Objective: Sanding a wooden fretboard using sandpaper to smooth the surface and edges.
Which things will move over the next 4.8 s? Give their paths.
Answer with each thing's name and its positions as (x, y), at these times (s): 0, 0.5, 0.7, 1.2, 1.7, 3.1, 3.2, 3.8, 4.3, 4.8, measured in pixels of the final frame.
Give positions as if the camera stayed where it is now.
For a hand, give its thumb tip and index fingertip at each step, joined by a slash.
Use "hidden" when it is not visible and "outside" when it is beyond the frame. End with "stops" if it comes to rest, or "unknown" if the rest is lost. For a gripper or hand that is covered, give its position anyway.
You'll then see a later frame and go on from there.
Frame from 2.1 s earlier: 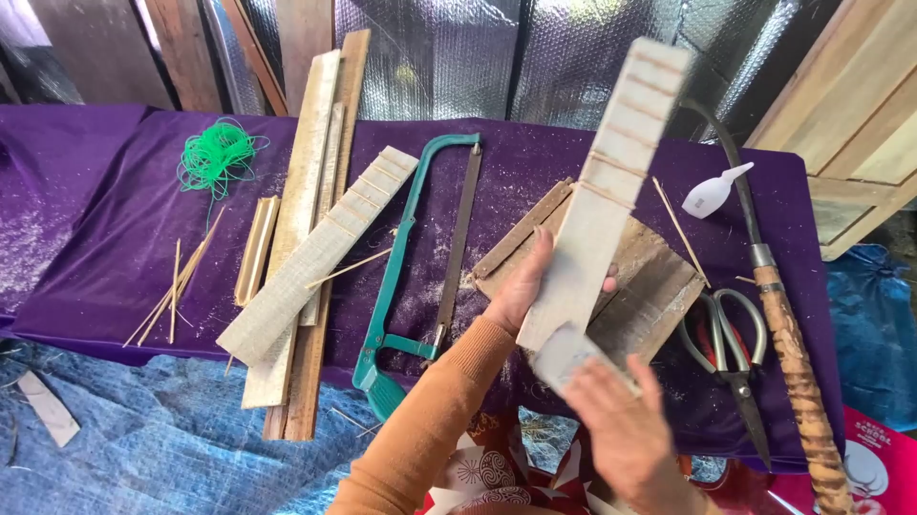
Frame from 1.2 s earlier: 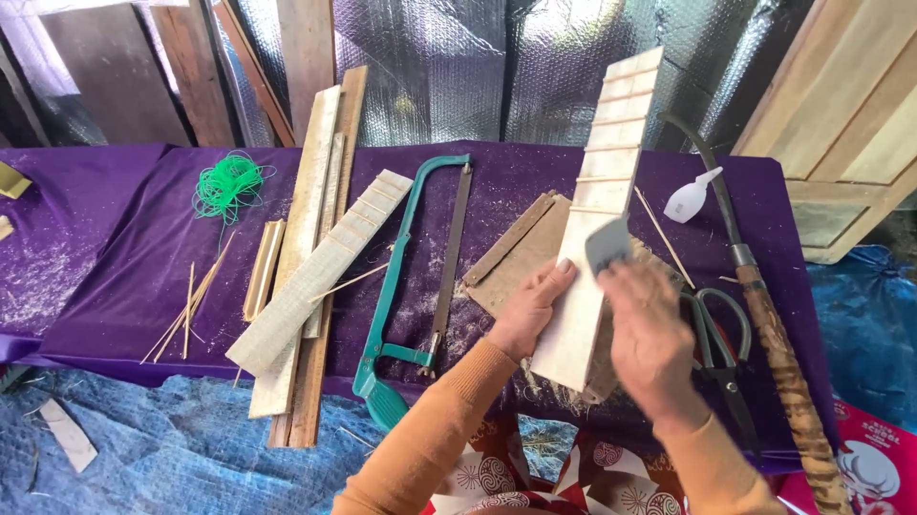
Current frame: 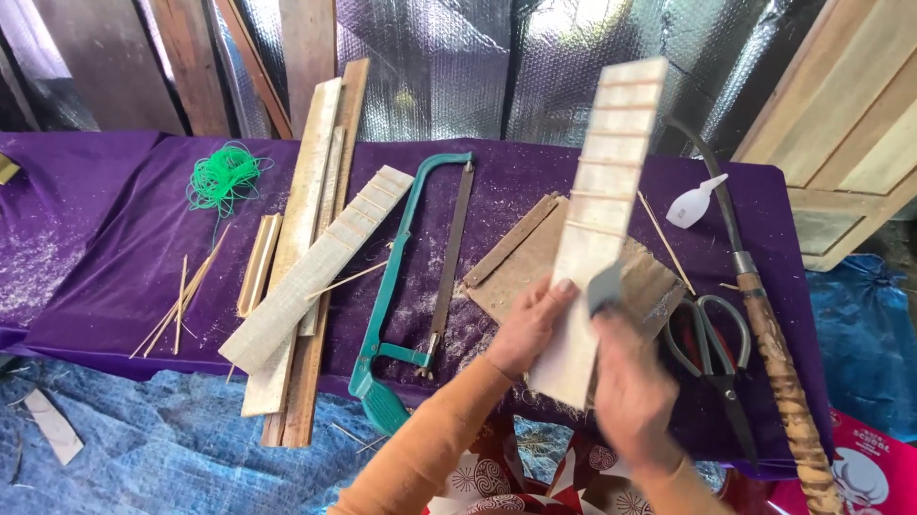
pale wooden fretboard: (598, 230) (594, 233) (569, 190) (564, 188) (549, 181) (603, 222) (609, 224) (612, 227) (621, 238) (609, 240)
small piece of sandpaper: (605, 290) (609, 263) (569, 339) (572, 336) (590, 311) (575, 312) (590, 295) (646, 296) (606, 285) (583, 304)
left hand: (576, 288)/(589, 288) (572, 285)/(587, 282) (550, 253)/(564, 247) (549, 251)/(561, 247) (544, 241)/(554, 221) (550, 281)/(597, 285) (562, 287)/(605, 307) (561, 288)/(608, 297) (575, 297)/(612, 304) (564, 289)/(596, 306)
right hand: (602, 338)/(604, 317) (606, 309)/(607, 286) (570, 390)/(563, 372) (571, 391)/(566, 369) (589, 363)/(581, 341) (571, 362)/(561, 346) (583, 337)/(576, 317) (648, 354)/(652, 332) (597, 337)/(587, 316) (573, 357)/(564, 334)

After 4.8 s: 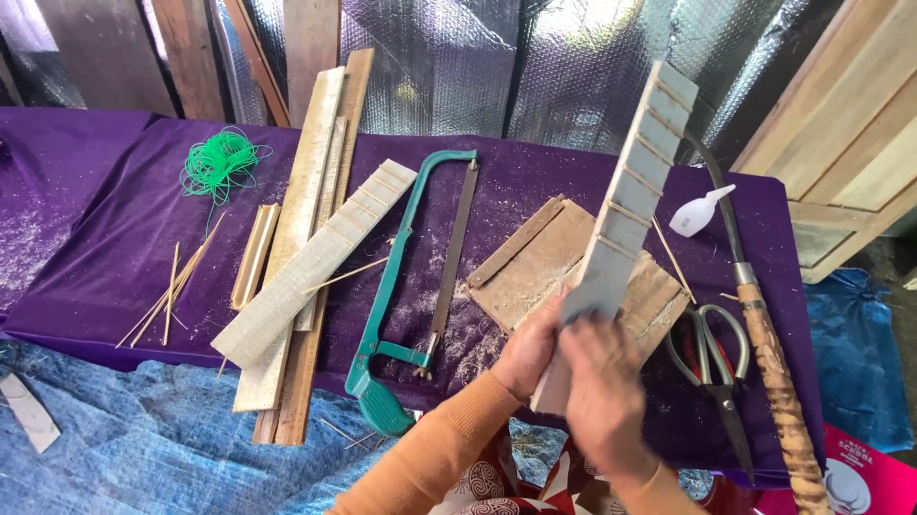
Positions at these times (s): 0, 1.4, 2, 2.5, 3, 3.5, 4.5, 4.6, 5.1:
pale wooden fretboard: (615, 240) (610, 241) (598, 234) (598, 243) (595, 240) (599, 234) (600, 229) (601, 233) (588, 230)
small piece of sandpaper: (587, 303) (603, 270) (580, 299) (589, 289) (592, 270) (601, 264) (584, 279) (598, 261) (599, 311)
left hand: (568, 288)/(599, 305) (564, 281)/(598, 307) (548, 268)/(590, 298) (553, 273)/(588, 304) (550, 271)/(586, 296) (569, 276)/(584, 285) (555, 269)/(588, 290) (572, 268)/(582, 275) (535, 262)/(580, 290)
right hand: (575, 357)/(567, 333) (602, 320)/(593, 299) (585, 347)/(574, 324) (582, 338)/(579, 315) (598, 317)/(588, 297) (602, 306)/(590, 292) (568, 321)/(576, 302) (592, 317)/(578, 295) (606, 375)/(605, 352)

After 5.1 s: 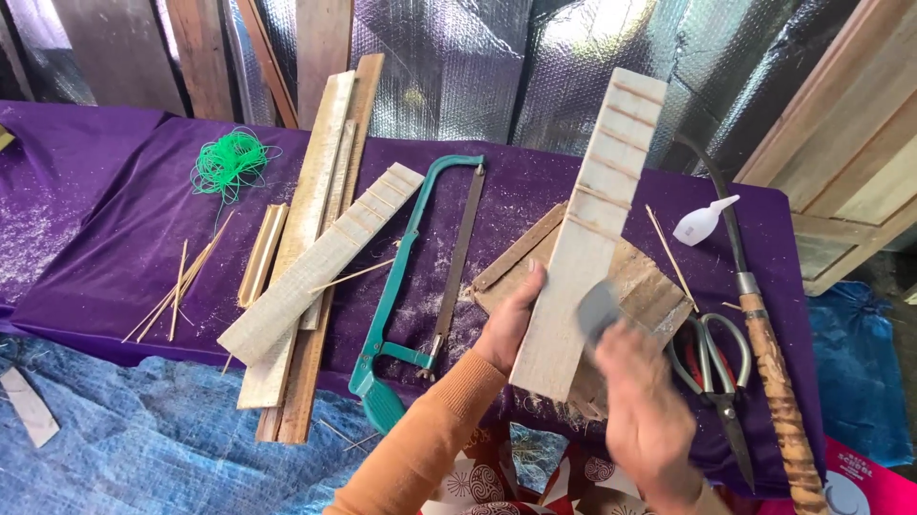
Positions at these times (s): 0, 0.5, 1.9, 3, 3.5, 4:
pale wooden fretboard: (590, 233) (609, 236) (606, 241) (607, 237) (596, 230) (591, 231)
small piece of sandpaper: (599, 312) (578, 295) (550, 327) (560, 315) (545, 343) (542, 351)
left hand: (537, 264)/(581, 293) (557, 277)/(591, 298) (549, 276)/(595, 292) (552, 272)/(593, 278) (545, 268)/(588, 273) (541, 263)/(586, 276)
right hand: (604, 375)/(604, 352) (576, 339)/(565, 321) (558, 372)/(539, 353) (558, 346)/(554, 330) (552, 388)/(539, 371) (555, 400)/(537, 386)

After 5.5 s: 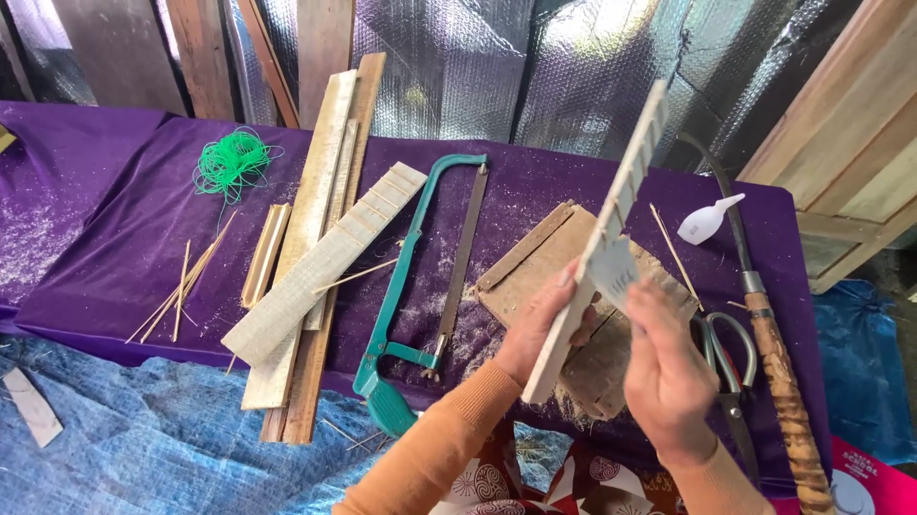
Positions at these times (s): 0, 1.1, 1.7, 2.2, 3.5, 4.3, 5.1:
pale wooden fretboard: (599, 240) (602, 248) (622, 243) (637, 302) (621, 314) (610, 307) (595, 293)
small piece of sandpaper: (613, 273) (601, 330) (631, 368) (628, 308) (681, 220) (681, 191) (606, 267)
left hand: (573, 284)/(590, 260) (583, 297)/(587, 268) (613, 332)/(597, 275) (614, 378)/(596, 295) (587, 375)/(580, 302) (579, 370)/(571, 296) (570, 353)/(558, 281)
right hand: (636, 322)/(632, 305) (595, 385)/(593, 367) (651, 407)/(648, 393) (674, 337)/(634, 322) (671, 241)/(664, 242) (684, 222)/(665, 208) (619, 306)/(594, 289)

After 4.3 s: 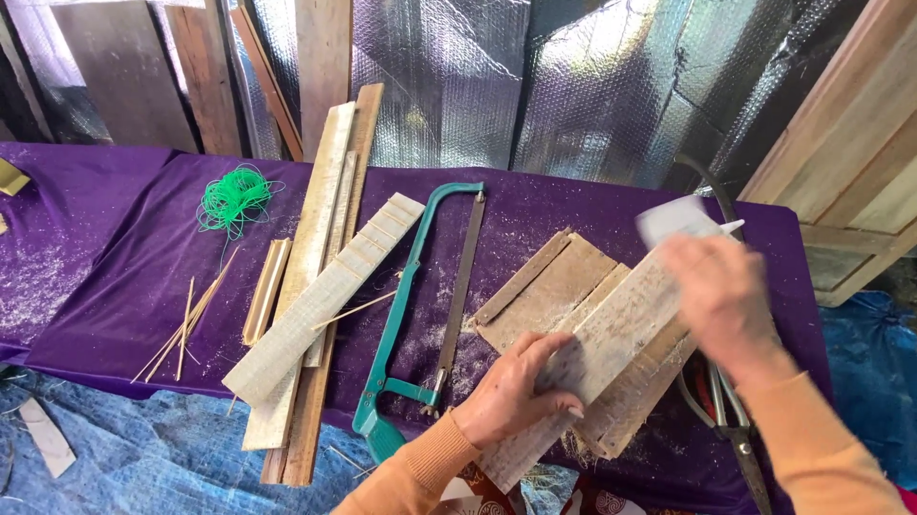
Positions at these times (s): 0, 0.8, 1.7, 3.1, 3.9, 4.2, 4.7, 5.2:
pale wooden fretboard: (608, 345) (591, 331) (584, 333) (570, 324) (578, 323) (583, 308) (578, 313) (586, 316)
small piece of sandpaper: (676, 225) (602, 304) (646, 256) (561, 314) (626, 253) (597, 322) (679, 322) (711, 352)
left hand: (578, 412)/(567, 333) (567, 394)/(555, 318) (562, 391)/(550, 321) (556, 378)/(535, 308) (563, 370)/(539, 310) (567, 361)/(541, 301) (567, 358)/(546, 303) (572, 366)/(550, 307)
right hand: (681, 255)/(660, 242) (617, 343)/(591, 327) (665, 278)/(632, 279) (599, 336)/(572, 324) (629, 296)/(607, 278) (643, 349)/(636, 320) (678, 347)/(689, 317) (727, 344)/(742, 320)

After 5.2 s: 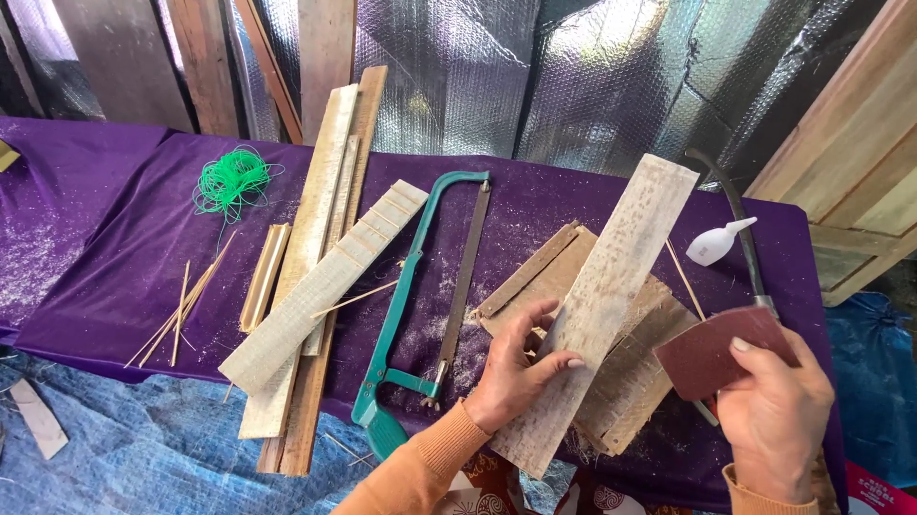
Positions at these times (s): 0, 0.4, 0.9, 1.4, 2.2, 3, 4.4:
pale wooden fretboard: (595, 312) (595, 319) (599, 322) (610, 329) (606, 326) (612, 300) (601, 259)
small piece of sandpaper: (721, 352) (697, 310) (678, 276) (662, 285) (647, 279) (645, 286) (653, 373)
left hand: (579, 363)/(557, 302) (581, 369)/(561, 307) (585, 372)/(569, 313) (591, 376)/(579, 321) (585, 375)/(571, 320) (559, 338)/(571, 304) (573, 296)/(591, 282)
right hand: (738, 344)/(754, 320) (717, 304)/(730, 295) (686, 285)/(695, 275) (648, 298)/(652, 279) (606, 298)/(631, 299) (599, 304)/(616, 277) (653, 399)/(661, 381)

